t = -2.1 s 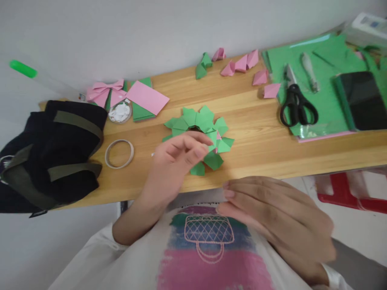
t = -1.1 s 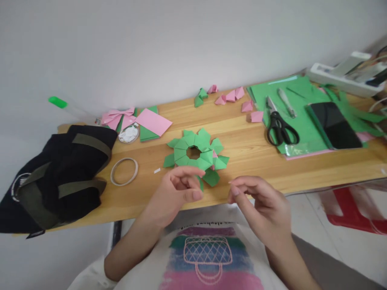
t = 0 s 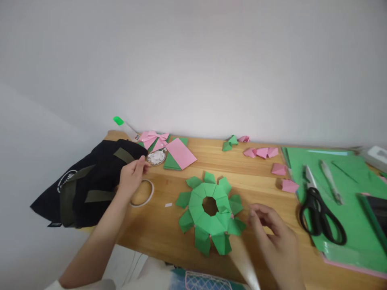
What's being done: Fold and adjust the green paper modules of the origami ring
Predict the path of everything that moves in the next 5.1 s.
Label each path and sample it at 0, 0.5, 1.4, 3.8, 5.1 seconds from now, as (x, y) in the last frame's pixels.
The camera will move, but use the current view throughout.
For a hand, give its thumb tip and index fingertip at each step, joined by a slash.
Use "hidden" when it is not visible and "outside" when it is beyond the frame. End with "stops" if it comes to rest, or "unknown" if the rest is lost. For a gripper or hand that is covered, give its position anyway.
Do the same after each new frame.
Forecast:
left hand: (147, 158)/(148, 170) (152, 153)/(151, 152) (152, 142)/(149, 140) (156, 147)/(154, 144) (153, 162)/(158, 161)
right hand: (251, 212)/(249, 211) (258, 204)/(258, 203) stops

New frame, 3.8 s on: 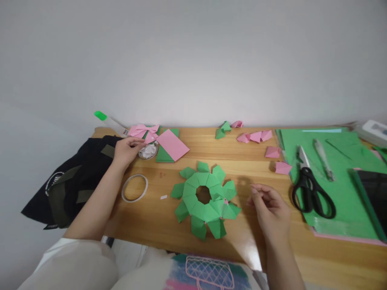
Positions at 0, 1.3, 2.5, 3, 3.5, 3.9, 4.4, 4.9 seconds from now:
left hand: (146, 141)/(143, 138) (145, 156)/(151, 155) (138, 160)/(152, 152) (143, 151)/(146, 143) (144, 148)/(140, 145) (141, 143)/(138, 144) (142, 148)/(139, 144) (141, 151)/(141, 145)
right hand: (251, 189)/(252, 188) (250, 188)/(251, 188) (181, 160)/(177, 163) (149, 150)/(150, 146) (148, 148)/(146, 148) (145, 145)/(146, 143) (148, 146)/(152, 150) (150, 145)/(153, 147)

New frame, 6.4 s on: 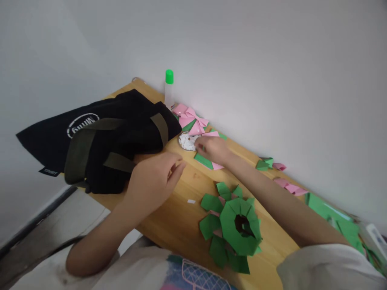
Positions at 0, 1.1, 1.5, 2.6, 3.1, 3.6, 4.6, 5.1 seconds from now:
white tape roll: (164, 175) (164, 175) (164, 175) (164, 174) (163, 175) (190, 180) (299, 224) (285, 225)
left hand: (179, 164)/(178, 165) (189, 197)/(189, 199) (188, 192)/(189, 199) (163, 188)/(166, 186) (168, 187)/(169, 191) (183, 190)/(179, 189) (311, 257)/(327, 272) (302, 250)/(305, 258)

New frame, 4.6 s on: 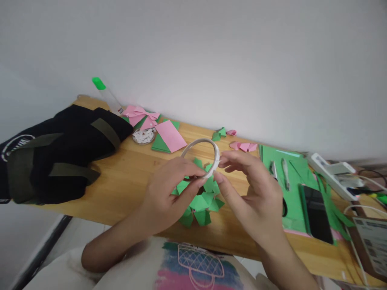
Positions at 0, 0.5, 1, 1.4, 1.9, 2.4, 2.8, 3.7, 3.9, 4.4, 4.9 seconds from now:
green origami ring: (200, 200) (200, 200) (200, 200) (200, 200) (200, 200) (200, 200) (200, 200) (200, 200) (200, 200) (200, 200) (197, 189)
white tape roll: (200, 160) (197, 166) (194, 185) (197, 195) (201, 212) (134, 154) (118, 165) stops
short strip of white tape: hidden (212, 165) (208, 180) (208, 184) (217, 200) (228, 177) (207, 185) (216, 206) (219, 209) (229, 220) (223, 181)
left hand: (201, 176)/(205, 180) (198, 175)/(199, 179) (204, 183)/(200, 187) (209, 181)/(205, 197) (225, 196)/(206, 208) (149, 160)/(150, 158) (156, 167)/(155, 166) (208, 206)/(213, 209) (213, 212)/(218, 214) (214, 212)/(224, 201) (195, 210)/(198, 198)
right hand: (217, 173)/(220, 160) (226, 177)/(237, 145) (216, 185)/(215, 186) (215, 183)/(211, 184) unknown

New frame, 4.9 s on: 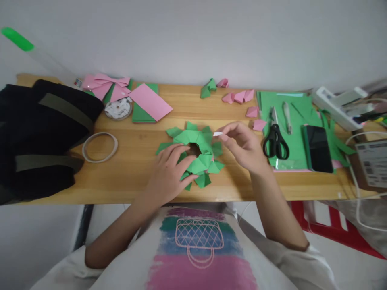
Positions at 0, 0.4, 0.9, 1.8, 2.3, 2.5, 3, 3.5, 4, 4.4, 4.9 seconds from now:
green origami ring: (193, 153) (183, 161) (183, 159) (188, 154) (187, 155) (185, 156) (185, 155) (185, 157) (187, 157) (188, 161) (187, 161)
short strip of white tape: (218, 134) (199, 155) (194, 162) (191, 154) (183, 161) (180, 159) (179, 157) (180, 156) stops
left hand: (195, 172)/(195, 160) (156, 168)/(174, 162) (185, 173)/(178, 176) (179, 170)/(185, 169) (176, 158)/(176, 155) (175, 158)/(176, 155) (175, 158)/(179, 156) (177, 156)/(180, 156) (179, 158)/(182, 157) stops
right hand: (218, 136)/(221, 137) (200, 158)/(203, 154) (197, 163)/(196, 160) (190, 155)/(189, 153) (180, 165)/(189, 154) (175, 165)/(188, 154) (177, 161)/(187, 156) (174, 160)/(187, 156) (175, 162)/(187, 159) (183, 164)/(188, 160) (181, 161)/(187, 162)

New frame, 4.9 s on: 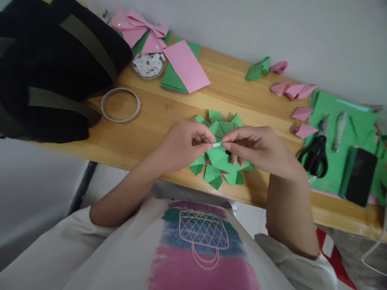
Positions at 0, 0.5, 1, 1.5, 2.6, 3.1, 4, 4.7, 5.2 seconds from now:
green origami ring: (220, 149) (219, 150) (220, 150) (223, 150) (226, 149) (225, 150) (228, 151) (224, 149) (220, 147)
left hand: (210, 145)/(215, 147) (209, 145)/(214, 147) (209, 144)/(214, 147) (214, 144)/(217, 146) (217, 151)/(211, 154) (211, 147)/(206, 153) (219, 151)/(205, 153) (211, 151)/(209, 155) (211, 145)/(210, 142)
right hand: (218, 148)/(221, 150) (218, 147)/(222, 151) (222, 150)/(220, 150) (223, 150)/(222, 154) (225, 148)/(223, 155) (225, 147)/(224, 154) (226, 147)/(230, 156) (224, 147)/(222, 154) (217, 143)/(215, 149)

